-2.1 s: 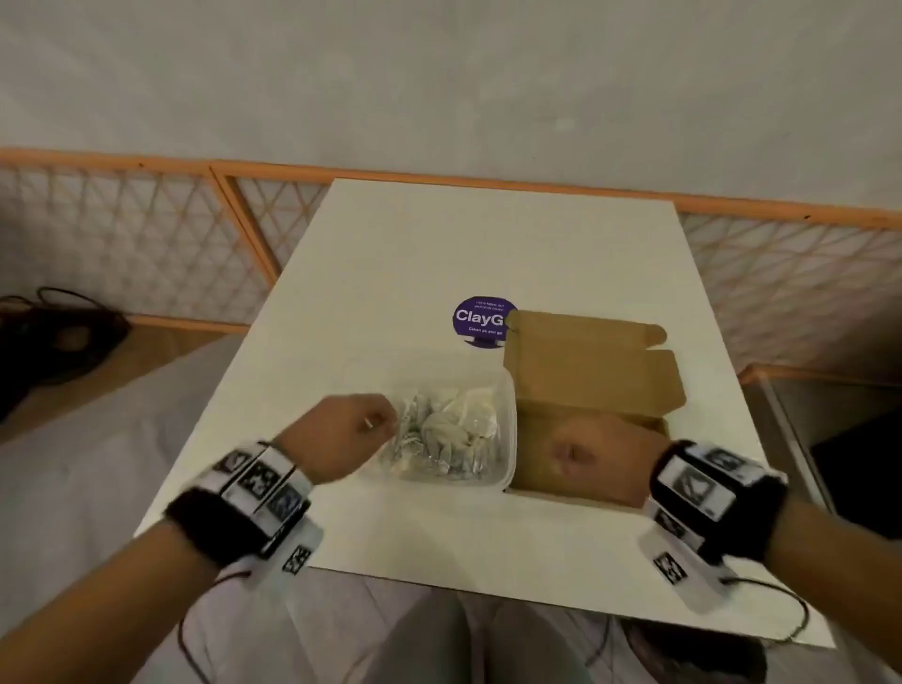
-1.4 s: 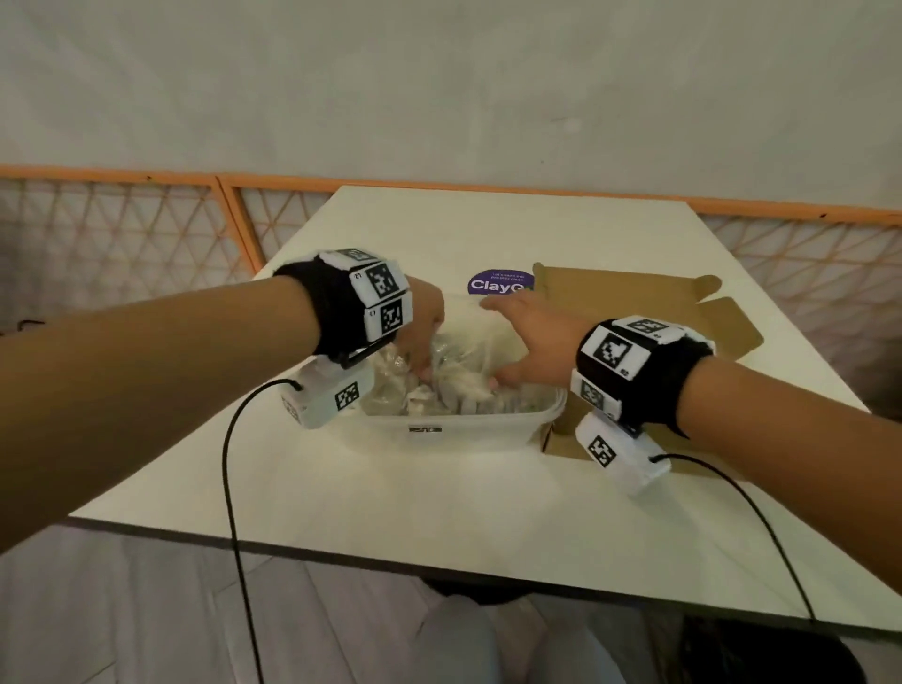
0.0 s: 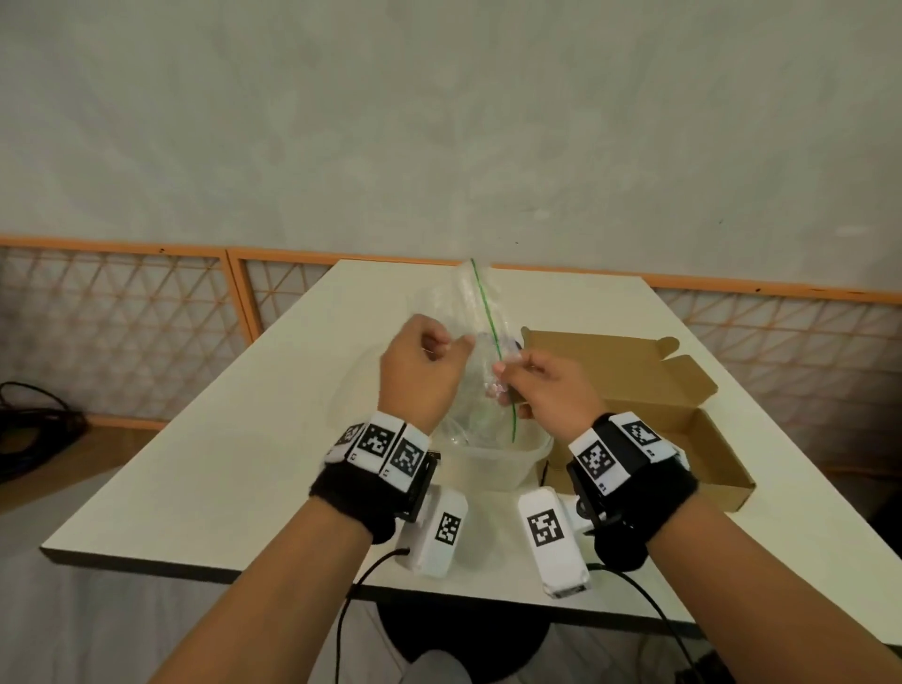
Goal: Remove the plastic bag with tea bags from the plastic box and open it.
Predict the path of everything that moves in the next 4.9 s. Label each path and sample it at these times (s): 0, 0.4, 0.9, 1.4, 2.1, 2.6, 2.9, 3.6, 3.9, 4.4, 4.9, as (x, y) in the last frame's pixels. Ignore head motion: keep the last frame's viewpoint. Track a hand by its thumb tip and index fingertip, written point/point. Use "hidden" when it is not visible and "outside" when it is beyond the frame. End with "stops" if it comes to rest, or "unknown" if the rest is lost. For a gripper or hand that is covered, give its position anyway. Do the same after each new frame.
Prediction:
clear zip plastic bag: (472, 367) (472, 353) (479, 359) (492, 358) (500, 363) (505, 383) (497, 388) (474, 390) (483, 369) (494, 371) (477, 354)
bunch of tea bags: hidden hidden hidden hidden hidden (500, 400) (489, 391) (474, 395) (486, 374) (501, 374) (481, 347)
left hand: (472, 334)/(451, 338) (507, 349)/(497, 357) (458, 348)/(465, 346) (472, 356)/(454, 341) (431, 332)/(441, 324) (499, 342)/(480, 368) (433, 318)/(446, 363) (432, 343)/(455, 357) (467, 344)/(465, 350) (456, 335)/(474, 342) (429, 316)/(436, 325)
right hand: (498, 364)/(494, 372) (497, 369)/(497, 371) (517, 348)/(516, 352) (541, 332)/(522, 332) (559, 365)/(562, 342) (524, 351)/(522, 353) (521, 355)/(516, 367) (527, 357)/(518, 364) (534, 353)/(529, 354) (538, 341)/(533, 343) (522, 329)/(527, 336)

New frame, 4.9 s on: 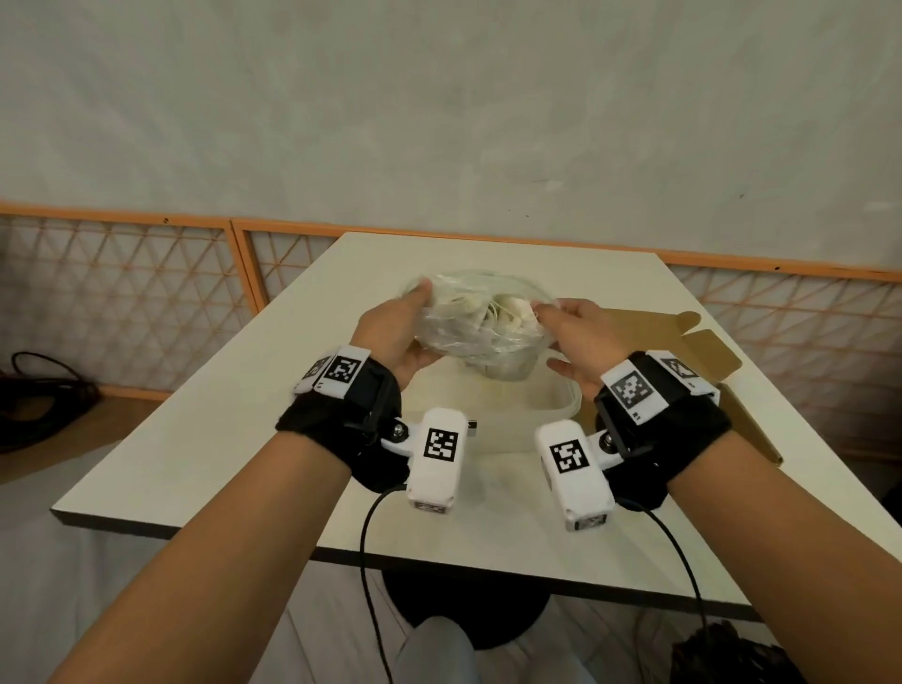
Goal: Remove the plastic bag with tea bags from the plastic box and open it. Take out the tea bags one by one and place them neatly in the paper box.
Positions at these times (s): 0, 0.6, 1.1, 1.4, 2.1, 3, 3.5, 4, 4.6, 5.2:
clear zip plastic bag: (485, 326) (477, 350) (469, 345) (467, 350) (474, 373) (487, 376) stops
bunch of tea bags: (489, 319) (483, 322) (476, 347) (480, 333) (477, 348) (476, 347) (489, 296) (466, 347) (461, 309) (411, 269)
left hand: (436, 286)/(443, 296) (439, 313)/(450, 340) (464, 324)/(457, 335) (441, 323)/(458, 342) (443, 392)/(412, 325) (456, 305)/(458, 298) (448, 250)/(450, 274) (470, 332)/(476, 334) (478, 284)/(490, 298) (408, 245)/(429, 244)
right hand: (532, 301)/(537, 309) (528, 358)/(512, 345) (464, 316)/(476, 302) (477, 321)/(480, 319) (482, 351)/(489, 324) (472, 364)/(474, 345) (474, 305)/(475, 295) (491, 385)/(492, 354) (482, 312)/(484, 307) (481, 372)/(467, 355)

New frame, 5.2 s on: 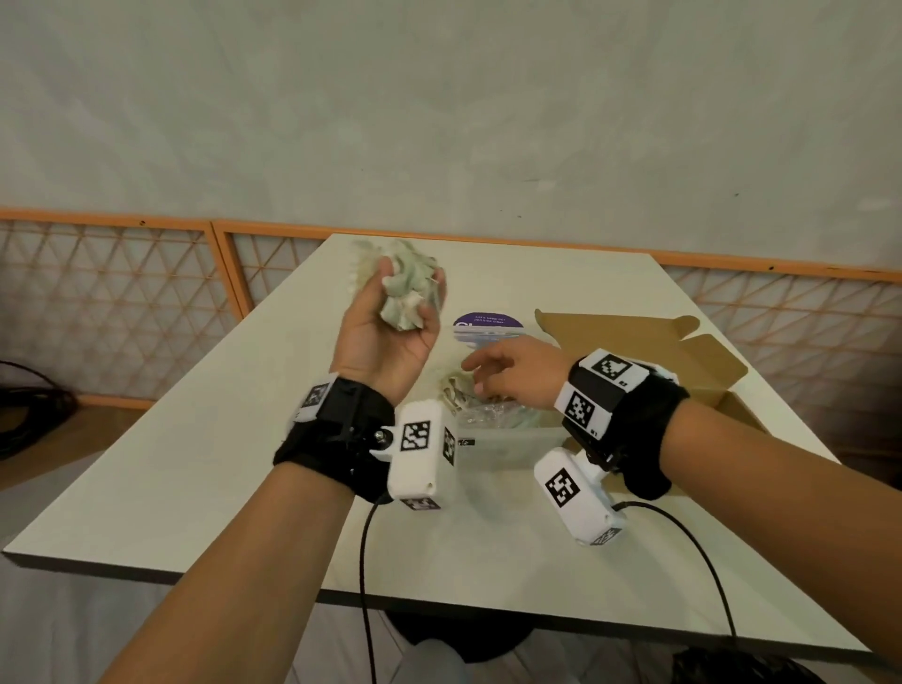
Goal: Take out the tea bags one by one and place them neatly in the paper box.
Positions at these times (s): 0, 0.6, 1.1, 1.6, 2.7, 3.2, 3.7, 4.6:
clear zip plastic bag: (486, 402) (440, 368) stops
bunch of tea bags: (400, 282) (439, 307) (498, 331) (558, 409) (511, 477) (511, 474) (504, 479) (481, 471)
brown cardboard box: (641, 369) (654, 402) (642, 440) (637, 449) stops
clear plastic box: (490, 415) (490, 415) (497, 410) (440, 380) stops
white tea bag with string: hidden hidden hidden hidden (541, 463) (543, 468) (555, 471) (554, 450)
left hand: (397, 257)/(419, 254) (456, 290)/(459, 291) (499, 310)/(516, 315) (566, 383)/(581, 388) (527, 457)/(539, 452) (546, 476)/(542, 454) (538, 461)/(536, 443) (521, 468)/(519, 452)
right hand: (477, 389)/(461, 370) (554, 451)/(553, 456) (529, 492)/(519, 491) (600, 505)/(598, 457) (548, 457)/(552, 459) (561, 452)/(562, 444) (570, 432)/(586, 451) (564, 446)/(571, 447)

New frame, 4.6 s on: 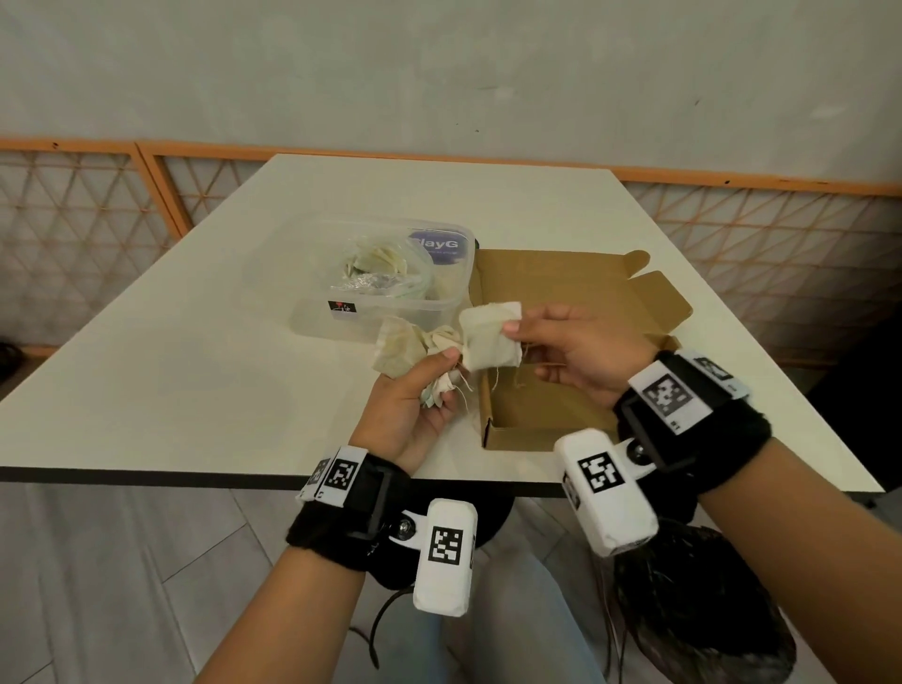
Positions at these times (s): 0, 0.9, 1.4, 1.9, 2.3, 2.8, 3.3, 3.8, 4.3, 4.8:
white tea bag with string: (490, 336) (516, 360) (508, 355) (507, 344) (514, 339) (509, 331) (510, 327) (510, 339) (510, 341) (516, 345)
left hand: (458, 352)/(457, 341) (442, 345)/(441, 336) (445, 346)/(444, 337) (446, 345)/(445, 335) (448, 346)/(446, 337) (450, 347)/(450, 338) (449, 348)/(449, 339) (452, 350)/(452, 339) (452, 350)/(451, 340) (438, 338)/(448, 335)
right hand: (500, 331)/(507, 332) (536, 311)/(539, 313) (526, 349)/(540, 369) (522, 337)/(531, 346) (544, 325)/(537, 334) (518, 314)/(531, 315) (516, 310)/(521, 316) (522, 322)/(527, 322) (505, 323)/(506, 320) (500, 279)/(505, 277)

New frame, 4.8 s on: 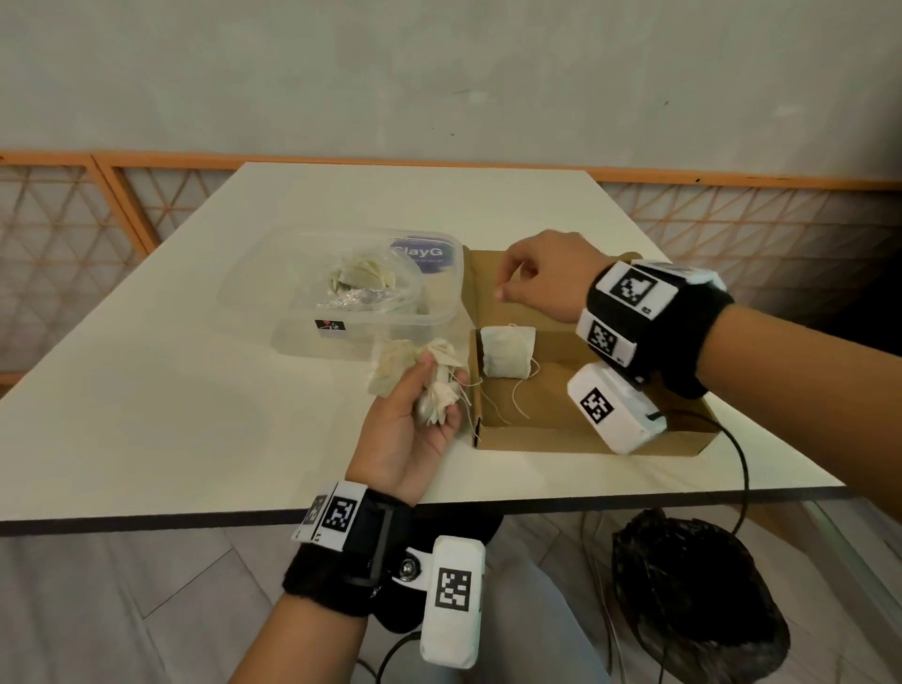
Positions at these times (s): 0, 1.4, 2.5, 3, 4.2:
bunch of tea bags: (420, 377) (513, 288) (510, 317) (502, 323) (507, 343)
white tea bag with string: hidden (563, 274) (553, 294) (526, 289) (581, 286)
left hand: (434, 355)/(444, 350) (527, 251)/(521, 252) (533, 291)/(533, 287) (529, 297)/(530, 289) (535, 309)/(535, 299)
right hand: (493, 289)/(498, 286) (555, 261)/(548, 266) (550, 282)/(556, 277) (527, 287)/(547, 271) (571, 283)/(564, 272)

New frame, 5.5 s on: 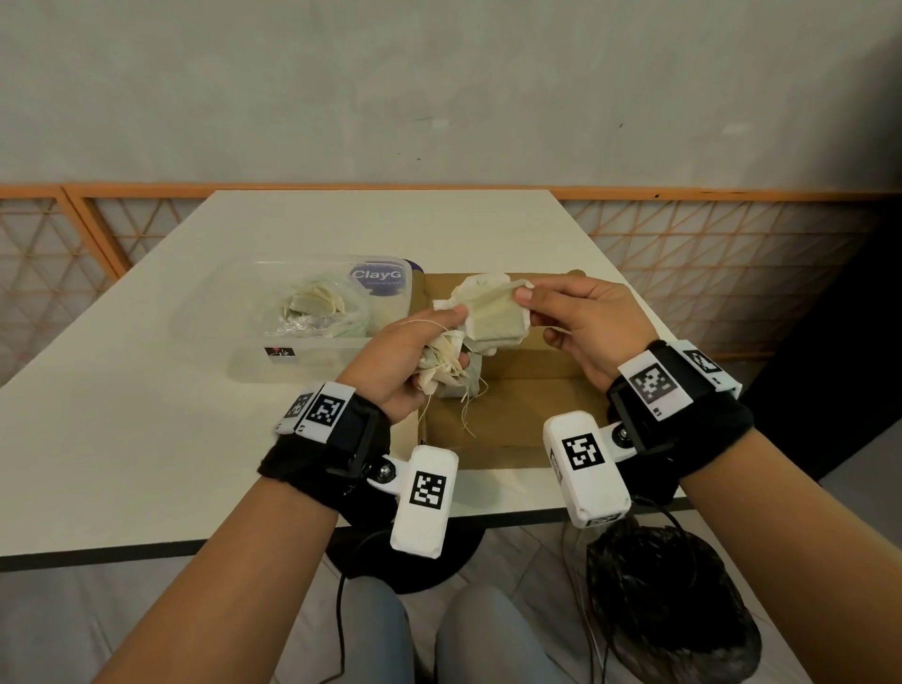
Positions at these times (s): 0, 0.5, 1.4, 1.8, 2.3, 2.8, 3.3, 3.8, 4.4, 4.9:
bunch of tea bags: (444, 360) (451, 363) (435, 359) (420, 363) (420, 365) (452, 358) (454, 335) (501, 356) (541, 417) (542, 420)
white tea bag with string: (495, 315) (499, 318) (506, 329) (514, 398) (509, 374) (515, 379) stops
white tea bag with string: hidden hidden (443, 330) (431, 342) (431, 342) (464, 316) (476, 326) (489, 335) (513, 369) (495, 352)
left hand: (464, 310)/(471, 315) (470, 316)/(481, 319) (452, 323)/(457, 326) (431, 333)/(437, 333) (432, 334)/(439, 331) (462, 324)/(477, 335) (447, 314)/(472, 311) (483, 332)/(490, 342) (499, 385)/(495, 383) (480, 359)/(487, 355)
right hand: (515, 292)/(519, 285) (500, 301)/(509, 304) (497, 305)/(502, 303) (506, 377)/(506, 373) (502, 350)/(503, 342) (460, 327)/(472, 321) (456, 337)/(462, 317) (511, 341)/(520, 347) (549, 403)/(541, 396) (545, 329)/(531, 324)

